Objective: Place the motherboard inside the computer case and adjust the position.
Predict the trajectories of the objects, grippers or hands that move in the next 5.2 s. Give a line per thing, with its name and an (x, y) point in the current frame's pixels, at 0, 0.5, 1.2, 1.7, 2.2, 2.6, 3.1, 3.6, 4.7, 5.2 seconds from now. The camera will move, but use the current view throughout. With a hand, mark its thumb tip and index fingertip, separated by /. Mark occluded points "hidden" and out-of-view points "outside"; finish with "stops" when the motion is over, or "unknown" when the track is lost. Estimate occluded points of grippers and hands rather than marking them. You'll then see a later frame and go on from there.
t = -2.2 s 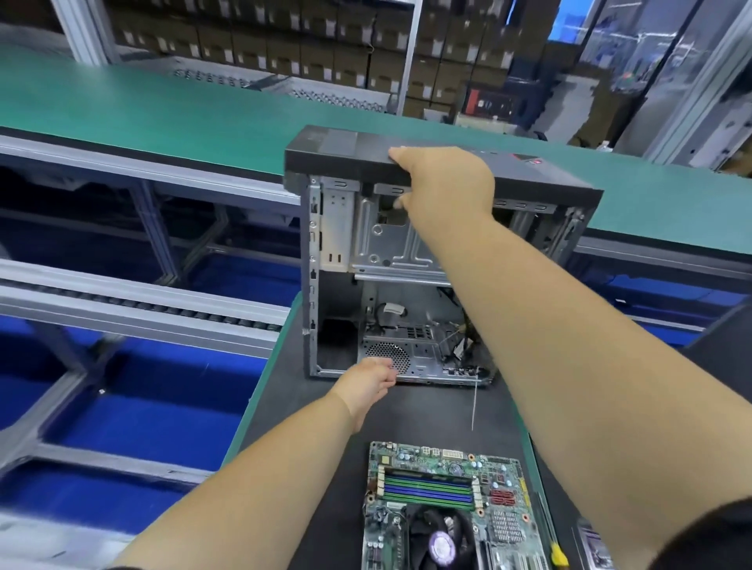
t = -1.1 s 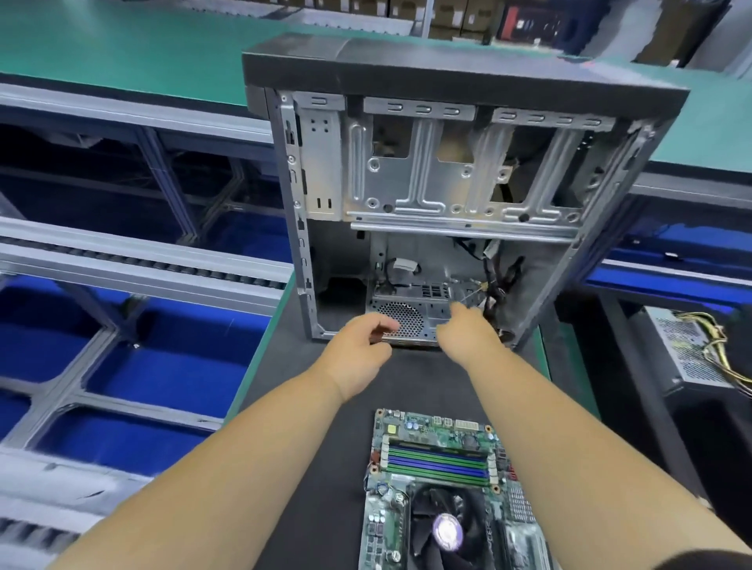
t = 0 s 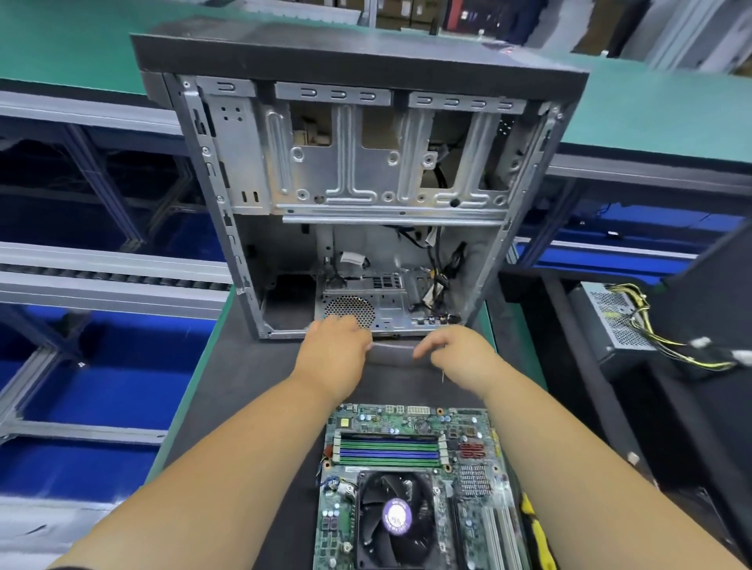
green motherboard with fan: (417, 511) (417, 511) (417, 511) (417, 511) (417, 511) (417, 511) (417, 511) (417, 509) (399, 468) (401, 467)
white twist tie: (394, 346) (442, 374) (525, 385) (513, 379) (502, 377) (513, 374) hidden hidden hidden hidden
white twist tie: (443, 376) (443, 376) (453, 359) (460, 346) (523, 358) hidden hidden hidden hidden hidden
left hand: (366, 335)/(362, 347) (427, 382)/(430, 386) (500, 377)/(476, 355) (477, 354)/(458, 331) (496, 393)/(506, 385) (454, 379)/(468, 373) (381, 387)/(390, 380) (334, 417)/(337, 401) (289, 370)/(284, 348) (314, 363)/(313, 348)
right hand: (443, 356)/(415, 358) (448, 368)/(451, 379) (540, 362)/(543, 373) (524, 352)/(521, 368) (527, 372)/(527, 375) (548, 386)/(538, 380) (496, 396)/(490, 402) (386, 459)/(403, 462) (356, 487)/(370, 406) (325, 451)/(404, 408)

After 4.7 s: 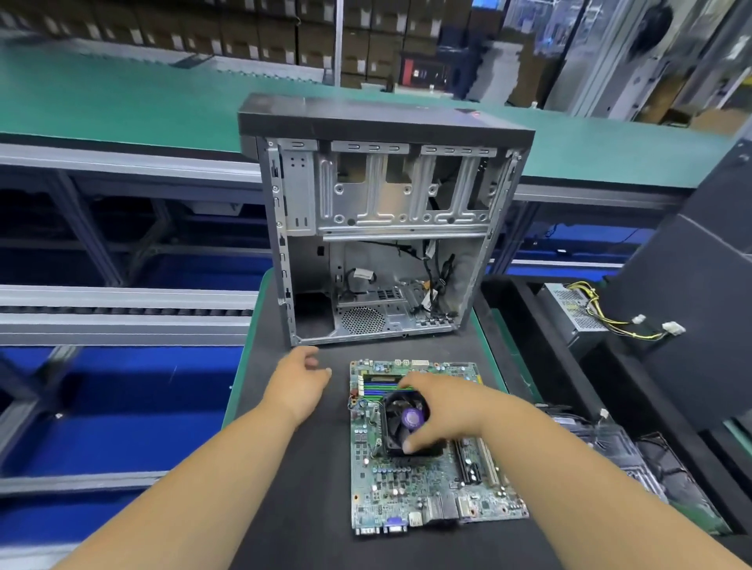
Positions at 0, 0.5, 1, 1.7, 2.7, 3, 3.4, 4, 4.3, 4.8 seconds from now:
green motherboard with fan: (425, 440) (422, 439) (407, 419) (372, 401) (381, 398) (382, 398) (381, 403) (414, 395) stops
black data cable bundle: (437, 288) (437, 288) (437, 288) (437, 288) (432, 271) (433, 302) (442, 319) (481, 345) (505, 344) (500, 319)
left hand: (326, 366)/(317, 350) (344, 360)/(341, 348) (317, 338)/(328, 346) (307, 323)/(327, 344) (309, 327)/(314, 347) (307, 328)/(311, 349) (304, 334)/(302, 354) (448, 345)/(429, 300) (449, 328)/(438, 293) (431, 306)/(448, 315)
right hand: (401, 445)/(398, 387) (370, 424)/(423, 390) (382, 400)/(438, 356) (343, 379)/(395, 348) (410, 281)/(420, 277) (416, 311)/(424, 314) (446, 383)/(455, 392) (535, 395)/(516, 405) (551, 385)/(547, 390) (548, 342)/(519, 323)

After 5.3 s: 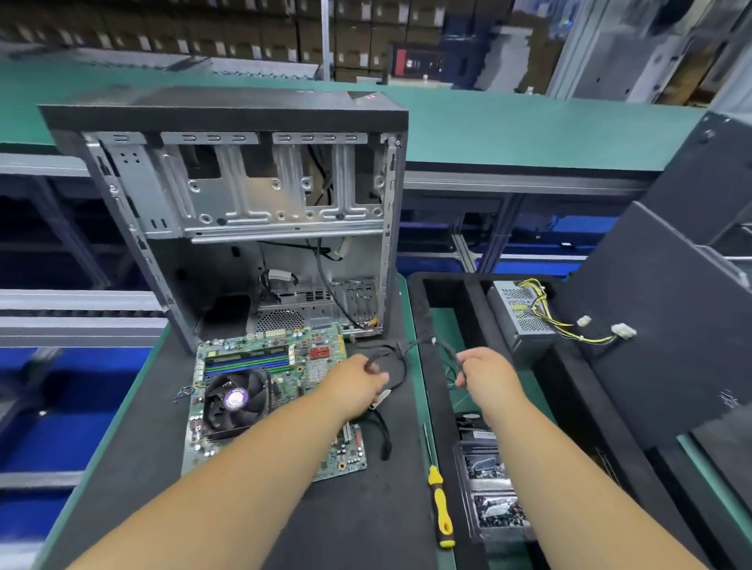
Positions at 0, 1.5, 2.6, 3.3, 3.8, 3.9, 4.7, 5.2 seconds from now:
green motherboard with fan: (273, 405) (273, 405) (258, 412) (269, 412) stops
black data cable bundle: (399, 364) (459, 377) (455, 384) stops
left hand: (386, 374)/(374, 373) (443, 360)/(441, 344) (181, 361)/(185, 376) (172, 396)/(190, 380) (174, 378)/(168, 387) (178, 377)/(173, 387) (170, 393)/(169, 390) (182, 391)/(185, 390)
right hand: (471, 369)/(451, 357) (468, 351)/(466, 356) (183, 405)/(244, 385) (194, 417)/(271, 364) (210, 370)/(276, 344) (201, 364)/(237, 333) (178, 389)/(164, 389) (176, 386)/(180, 380)

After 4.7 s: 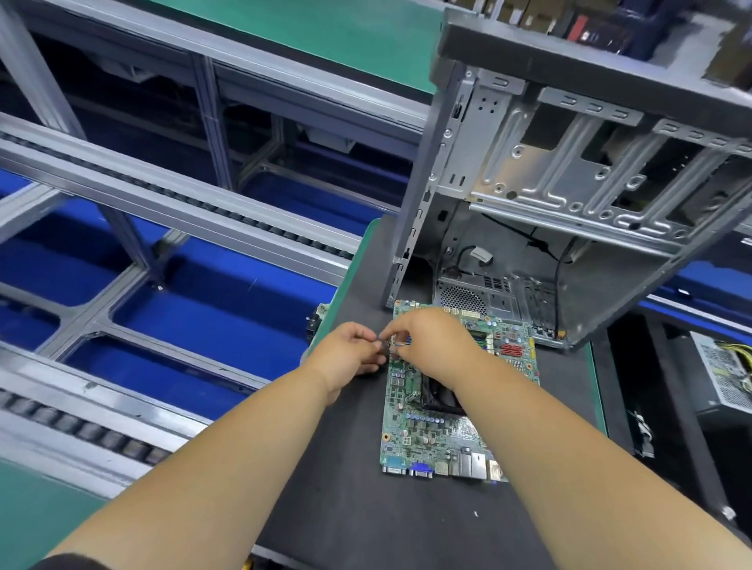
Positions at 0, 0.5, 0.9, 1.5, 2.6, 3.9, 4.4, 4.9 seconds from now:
left hand: (376, 343)/(375, 339) (389, 345)/(394, 346) (387, 357)/(399, 354) (388, 361)/(396, 353) (390, 362)/(399, 353) (390, 361)/(395, 353) (387, 362)/(392, 353) (380, 360)/(394, 347)
right hand: (395, 344)/(378, 338) (391, 341)/(390, 334) (394, 347)/(403, 345) (408, 350)/(405, 355) (394, 341)/(399, 342) (397, 351)/(404, 356) (398, 351)/(404, 355) (396, 331)/(403, 328)

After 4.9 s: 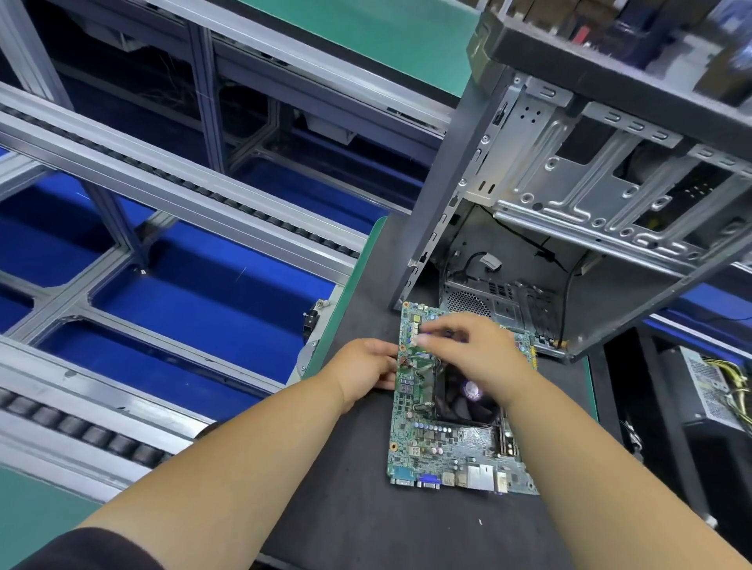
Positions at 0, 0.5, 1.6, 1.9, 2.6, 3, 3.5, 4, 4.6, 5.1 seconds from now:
green motherboard with fan: (465, 396) (468, 402) (517, 332) (522, 315) (503, 316) (517, 315) (525, 317) (535, 293) (521, 252) (511, 246)
black case cable with white label: (490, 262) (490, 262) hidden hidden hidden hidden hidden hidden (452, 296) (451, 298)
left hand: (388, 364)/(403, 351) (399, 367)/(398, 360) (416, 346)/(439, 335) (432, 326)/(446, 295) (421, 319)/(434, 291) (455, 277)/(458, 290) (453, 303)/(449, 296) (437, 341)/(451, 316) (446, 340)/(450, 297) (448, 348)/(451, 302)
right hand: (414, 338)/(419, 335) (474, 344)/(476, 353) (498, 307)/(541, 309) (497, 291)/(539, 295) (477, 294)/(516, 287) (494, 291)/(528, 285) (493, 301)/(538, 293) (505, 271)/(561, 265) (487, 234)/(534, 245) (490, 227)/(536, 239)

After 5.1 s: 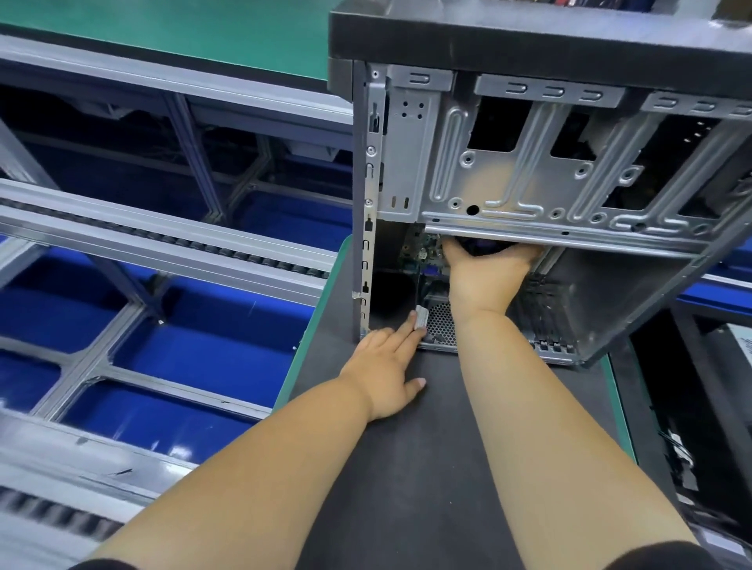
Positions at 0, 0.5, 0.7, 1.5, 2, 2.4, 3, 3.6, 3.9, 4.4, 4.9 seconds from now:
open computer case: (535, 221) (535, 221) (535, 221) (535, 221) (535, 221) (535, 221) (535, 221) (546, 212) (526, 212) (554, 234) (504, 340)
green motherboard with fan: (476, 247) (481, 245) (485, 251) (494, 253) (491, 261) (496, 258) (498, 261) (504, 265) (505, 266) (531, 294) (505, 398)
black case cable with white label: (421, 317) (426, 321) (426, 320) (428, 319) (431, 319) (429, 315) (429, 316) (466, 303) stops
left hand: (427, 375)/(425, 320) (432, 382)/(431, 328) (435, 385)/(431, 327) (436, 388)/(434, 326) (436, 390)/(435, 325) (439, 384)/(432, 318) (437, 388)/(431, 319) (370, 299)/(345, 287) (378, 281)/(358, 224) (367, 310)/(367, 250) (294, 362)/(303, 297)
right hand: (446, 230)/(508, 232) (446, 225)/(500, 226) (443, 242)/(506, 244) (455, 245)/(527, 237) (451, 256)/(516, 249) (450, 249)/(519, 251) (455, 255)/(521, 254) (635, 304)/(647, 304) (622, 297)/(648, 262) (667, 316)/(684, 304) (701, 425)/(717, 427)

